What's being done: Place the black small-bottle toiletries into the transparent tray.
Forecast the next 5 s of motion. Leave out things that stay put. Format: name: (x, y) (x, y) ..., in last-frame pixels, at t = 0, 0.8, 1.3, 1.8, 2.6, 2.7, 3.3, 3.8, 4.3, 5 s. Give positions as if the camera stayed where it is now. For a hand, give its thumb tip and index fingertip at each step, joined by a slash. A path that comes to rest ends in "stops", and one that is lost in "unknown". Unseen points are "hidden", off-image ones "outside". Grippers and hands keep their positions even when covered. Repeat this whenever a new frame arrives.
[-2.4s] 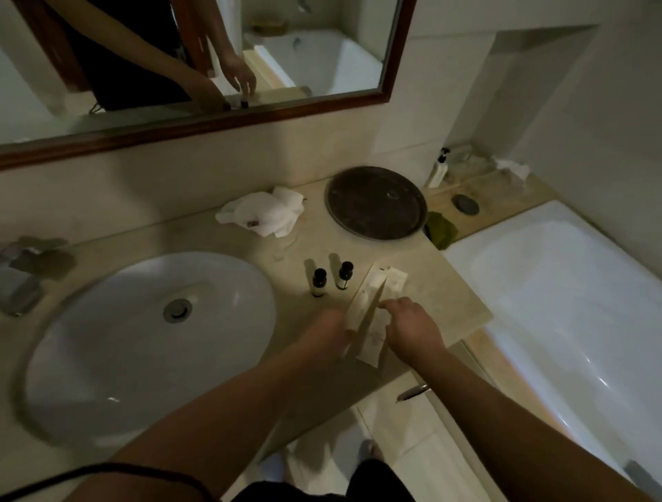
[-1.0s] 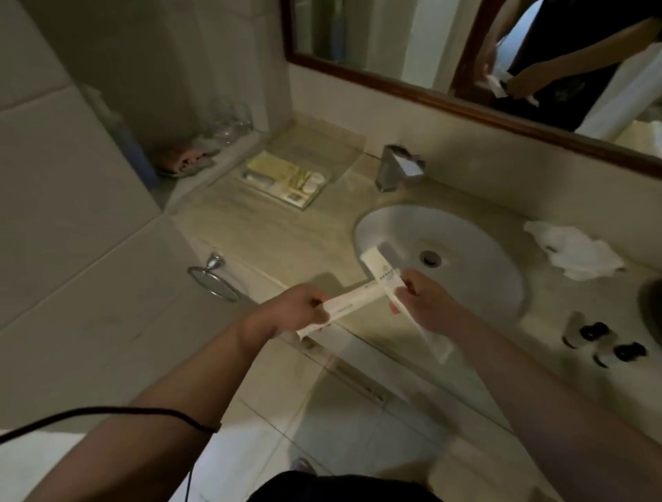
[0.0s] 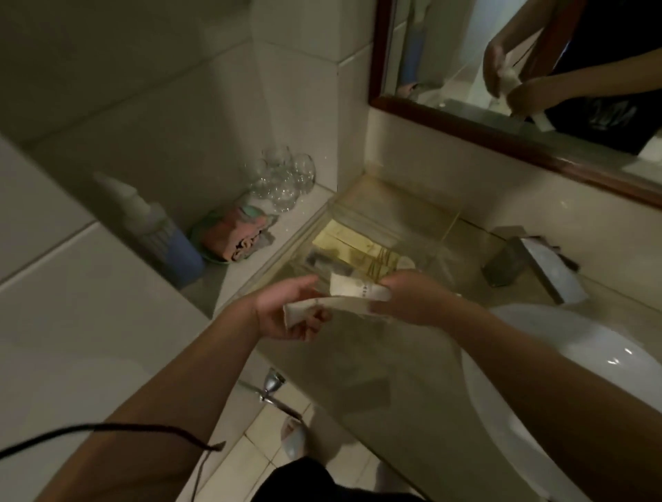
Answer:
long white toiletry packet: (329, 306) (357, 267) (360, 266) (359, 271) (359, 263) (360, 262) (353, 257) (358, 256) stops
long white toiletry packet: (372, 291) (388, 240) (388, 245) (358, 246) (357, 239) (358, 239) (371, 242) stops
left hand: (323, 281)/(340, 301) (321, 230)/(321, 234) (325, 228)/(321, 233) (326, 244)/(320, 226) (347, 241)/(343, 241) (349, 238)/(345, 239) (338, 256)/(335, 233) (341, 249)/(340, 230) (339, 251)/(339, 234) (449, 307)/(457, 292)
right hand: (366, 302)/(374, 292) (386, 233)/(380, 230) (392, 240)/(383, 230) (364, 239)/(357, 230) (374, 234)/(372, 233) (376, 235)/(372, 230) (371, 267)/(372, 254) (377, 261)/(381, 252) (374, 262)/(379, 249) (494, 336)/(506, 319)

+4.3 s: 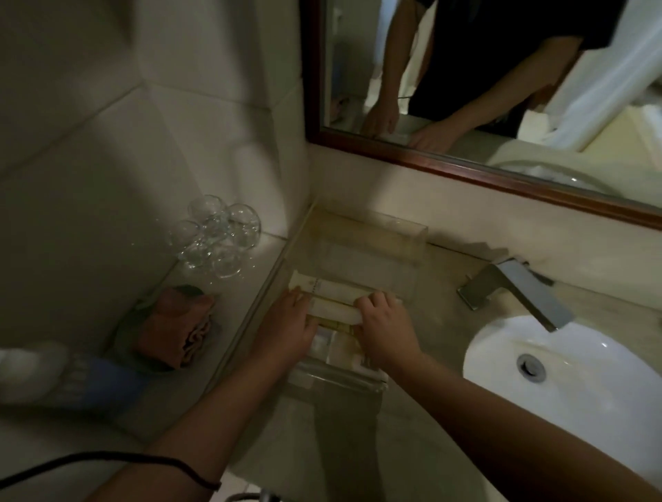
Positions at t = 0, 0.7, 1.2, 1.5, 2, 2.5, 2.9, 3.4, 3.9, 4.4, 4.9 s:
small black bottle with white label: hidden outside outside outside outside outside outside (342, 457) (313, 341) (315, 326) (311, 322)
small black bottle with white label: hidden outside outside outside outside outside outside (412, 437) (376, 352) (357, 336) (345, 333)
left hand: (314, 321)/(308, 296) (455, 368)/(456, 344) outside outside outside outside (481, 488)/(482, 472) (348, 438)/(340, 415) (305, 340)/(310, 322) (315, 331)/(321, 317) (312, 325)/(318, 308)
right hand: (356, 323)/(356, 304) (505, 387)/(512, 364) outside outside outside outside (527, 495)/(536, 483) (395, 431)/(392, 405) (369, 353)/(373, 337) (368, 336)/(363, 327) (358, 327)/(353, 322)

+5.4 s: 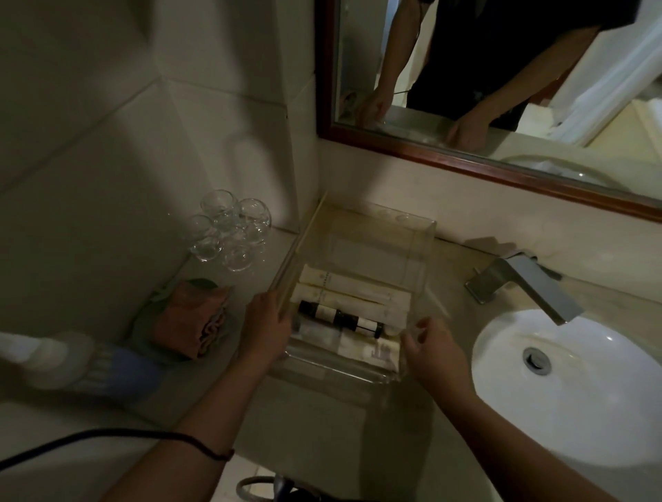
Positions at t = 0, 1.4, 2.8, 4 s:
transparent tray with toiletry packets: (345, 322) (351, 308) (360, 270) (368, 243)
left hand: (289, 309)/(284, 295) (285, 300)/(292, 302) (309, 273)/(309, 264) (331, 265)/(302, 247)
right hand: (404, 331)/(415, 324) (407, 332)/(402, 338) (397, 308)/(422, 294) (400, 286)/(410, 289)

